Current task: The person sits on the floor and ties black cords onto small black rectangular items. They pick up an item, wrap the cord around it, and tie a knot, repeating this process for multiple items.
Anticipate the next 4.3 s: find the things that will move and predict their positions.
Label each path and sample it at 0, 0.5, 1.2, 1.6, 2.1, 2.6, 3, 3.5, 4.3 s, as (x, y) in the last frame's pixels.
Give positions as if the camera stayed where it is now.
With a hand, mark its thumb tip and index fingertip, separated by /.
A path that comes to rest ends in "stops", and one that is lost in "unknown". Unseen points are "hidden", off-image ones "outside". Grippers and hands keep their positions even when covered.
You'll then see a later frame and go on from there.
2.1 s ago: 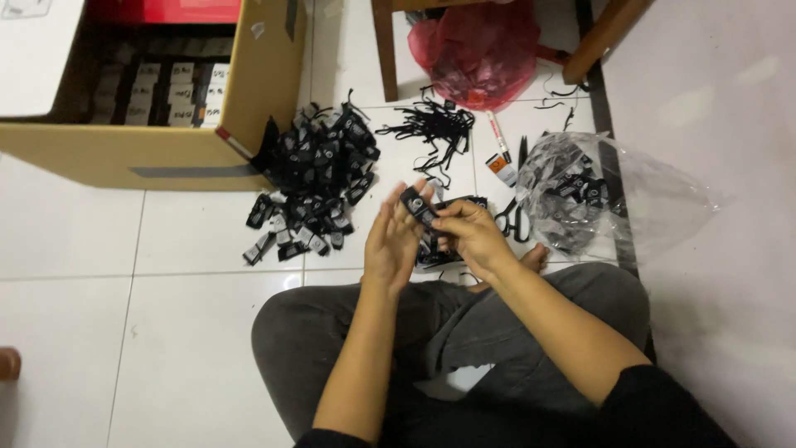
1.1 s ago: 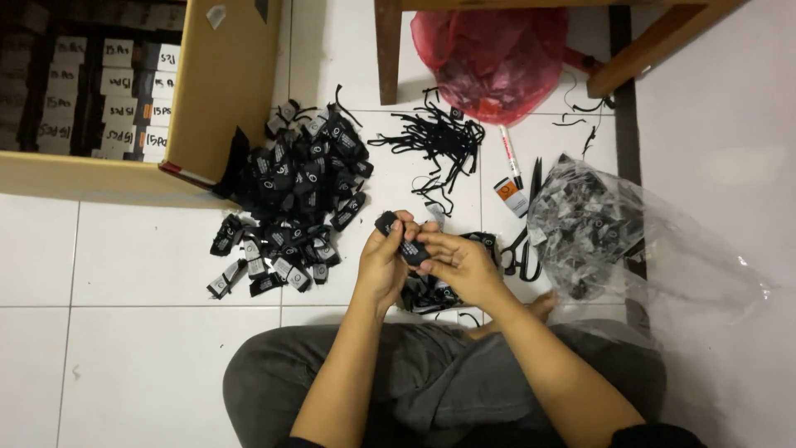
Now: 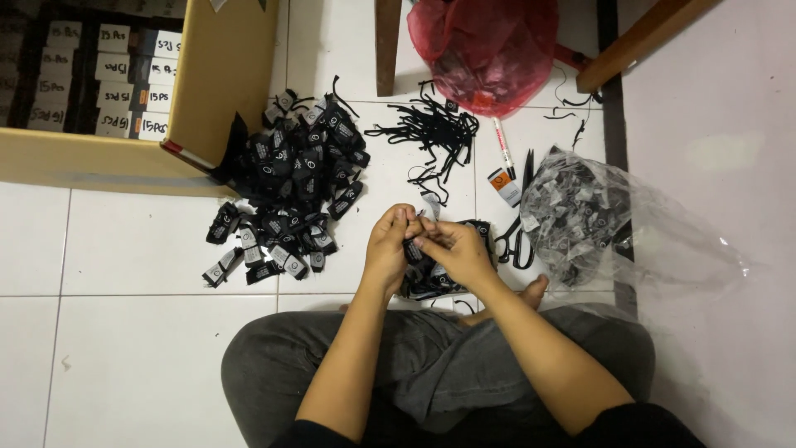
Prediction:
black label bundle: (413, 241) (430, 214) (400, 204) (401, 199) (435, 222) (430, 224) (438, 247) (436, 248) (434, 252)
short black cord: hidden hidden hidden (445, 169) (447, 223) (450, 235) (438, 242) stops
left hand: (398, 207)/(411, 218) (445, 218)/(439, 207) (401, 211)/(395, 202) (400, 210)/(397, 201) (437, 229)/(439, 218) (430, 233)/(428, 227) (447, 270)/(449, 260) (449, 266)/(452, 256) (440, 248)/(445, 241)
right hand: (410, 239)/(413, 232) (440, 219)/(439, 214) (459, 169)/(455, 165) (451, 172)/(449, 169) (454, 231)/(451, 221) (464, 234)/(459, 236) (443, 249)/(445, 246) (446, 266)/(444, 257) (442, 254)/(443, 246)

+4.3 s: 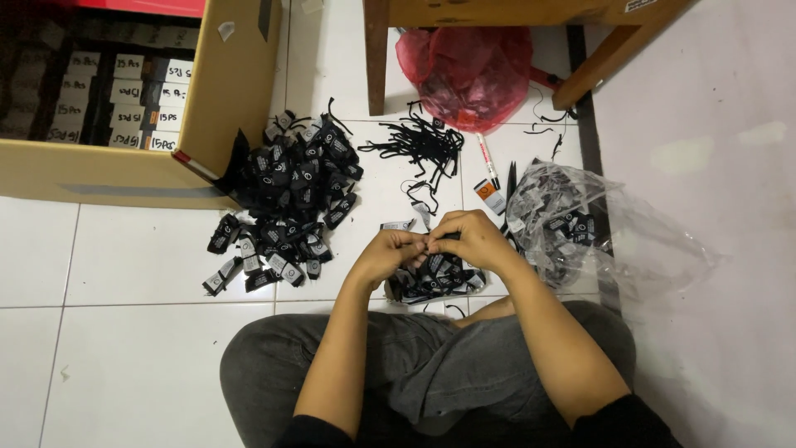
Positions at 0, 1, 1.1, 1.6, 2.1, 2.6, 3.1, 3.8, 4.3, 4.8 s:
black label bundle: (420, 250) (420, 246) (420, 246) (423, 239) (423, 237) (422, 237) (423, 231) (426, 226) (425, 224) (419, 224)
short black cord: (425, 245) (423, 236) (423, 236) (427, 231) (421, 229) (422, 229) (422, 224) (425, 218) (427, 219) (422, 229)
left hand: (427, 247)/(431, 242) (428, 245)/(428, 241) (431, 247)/(428, 240) (425, 238)/(427, 234) (420, 235)/(421, 235) (420, 235)/(421, 235) (416, 230)/(421, 232) (419, 226)/(420, 228) (414, 228)/(416, 229) (412, 224)/(414, 227)
right hand: (427, 250)/(428, 242) (426, 234)/(428, 231) (426, 229)/(427, 230) (427, 222)/(429, 209) (428, 234)/(422, 217) (426, 235)/(425, 232) (426, 230)/(415, 213) (432, 210)/(433, 209) (435, 208)/(440, 203) (434, 239)/(435, 236)

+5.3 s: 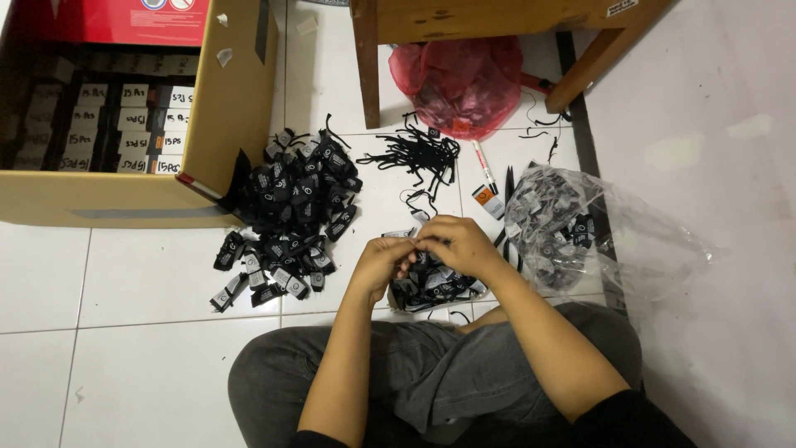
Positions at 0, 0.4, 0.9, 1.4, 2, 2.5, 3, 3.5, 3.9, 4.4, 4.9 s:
black label bundle: (415, 245) (417, 246) (417, 249) (413, 245) (416, 240) (413, 231) (414, 225) (419, 228) (414, 225) (411, 230) (418, 238)
left hand: (415, 246)/(420, 247) (415, 243)/(421, 243) (423, 245)/(425, 241) (415, 245)/(416, 243) (413, 242)/(414, 239) (409, 233)/(412, 232) (406, 231)/(406, 229) (402, 224)/(399, 212) (414, 238)/(401, 220) (413, 238)/(398, 210) (401, 225)/(395, 229)
right hand: (418, 243)/(415, 242) (417, 242)/(420, 236) (418, 237)/(419, 232) (418, 243)/(411, 230) (420, 236)/(423, 237) (416, 233)/(416, 233) (427, 226)/(431, 227) (431, 225)/(426, 228) (431, 215)/(422, 215) (424, 226)/(418, 216) (409, 248)/(408, 227)

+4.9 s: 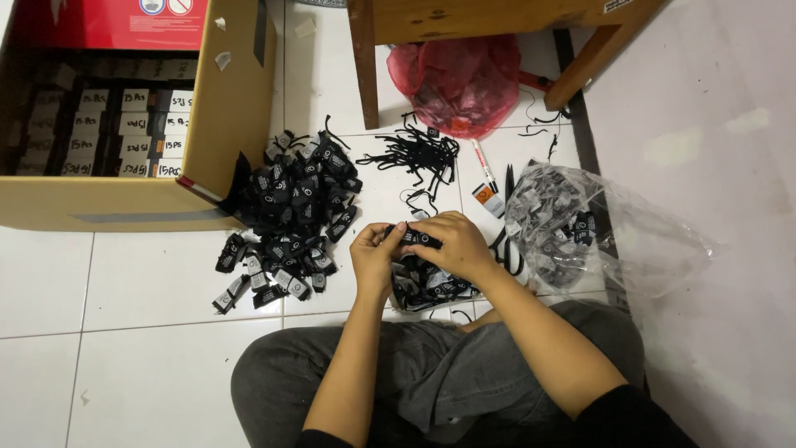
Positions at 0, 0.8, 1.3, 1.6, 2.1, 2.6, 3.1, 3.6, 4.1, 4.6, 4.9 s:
black label bundle: (418, 238) (420, 234) (413, 225) stops
right hand: (409, 247)/(408, 227) (411, 245)/(409, 216) (421, 226)/(419, 221) (421, 227)/(420, 225) (426, 226)/(425, 229) (420, 226)/(422, 226) (416, 230)/(421, 225) (421, 222)/(419, 224) stops

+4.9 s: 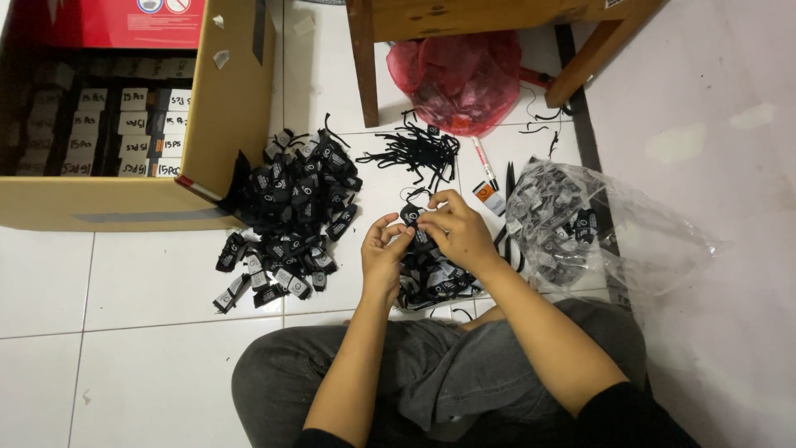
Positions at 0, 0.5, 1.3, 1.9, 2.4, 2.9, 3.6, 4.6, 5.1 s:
black label bundle: (413, 224) (415, 227) (412, 227) (400, 228) (403, 223) (404, 224) (319, 228) hidden hidden
left hand: (412, 231)/(397, 216) (411, 231)/(396, 227) (404, 223)/(408, 225) (393, 223)/(392, 229) (407, 228)/(397, 225) (407, 234)/(391, 223) (321, 227)/(307, 233) (443, 248)/(431, 224) (413, 235)/(411, 232)
right hand: (421, 223)/(421, 220) (420, 227)/(427, 230) (418, 222)/(415, 215) (413, 243)/(410, 214) (413, 232)/(412, 220) (419, 233)/(415, 224) (440, 247)/(432, 245) (432, 244)/(431, 235) (433, 232)/(428, 229)

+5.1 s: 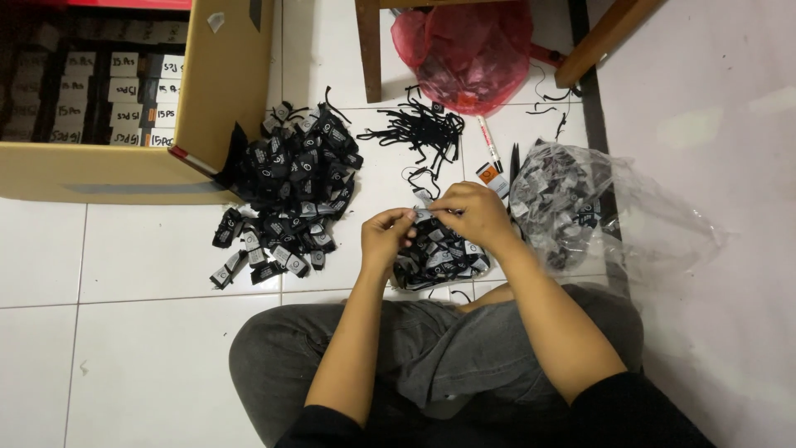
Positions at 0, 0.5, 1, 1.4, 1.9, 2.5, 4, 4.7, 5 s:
grey and black fabric label: (420, 214) (409, 211) stops
black printed fabric label: hidden hidden hidden (431, 220) (415, 212) (409, 210) stops
left hand: (415, 215)/(413, 212) (413, 206)/(420, 214) (397, 209)/(399, 202) (397, 206)/(394, 205) (413, 208)/(408, 205) (403, 209)/(403, 206) (393, 210)/(393, 206) (391, 208)/(391, 203) (399, 206)/(400, 202)
right hand: (436, 212)/(431, 209) (421, 224)/(418, 228) (430, 254)/(427, 247) (438, 224)/(438, 217) (416, 212)/(413, 206) (423, 205)/(419, 195) (414, 222)/(415, 214) (413, 225)/(416, 214) (414, 216)/(415, 208)

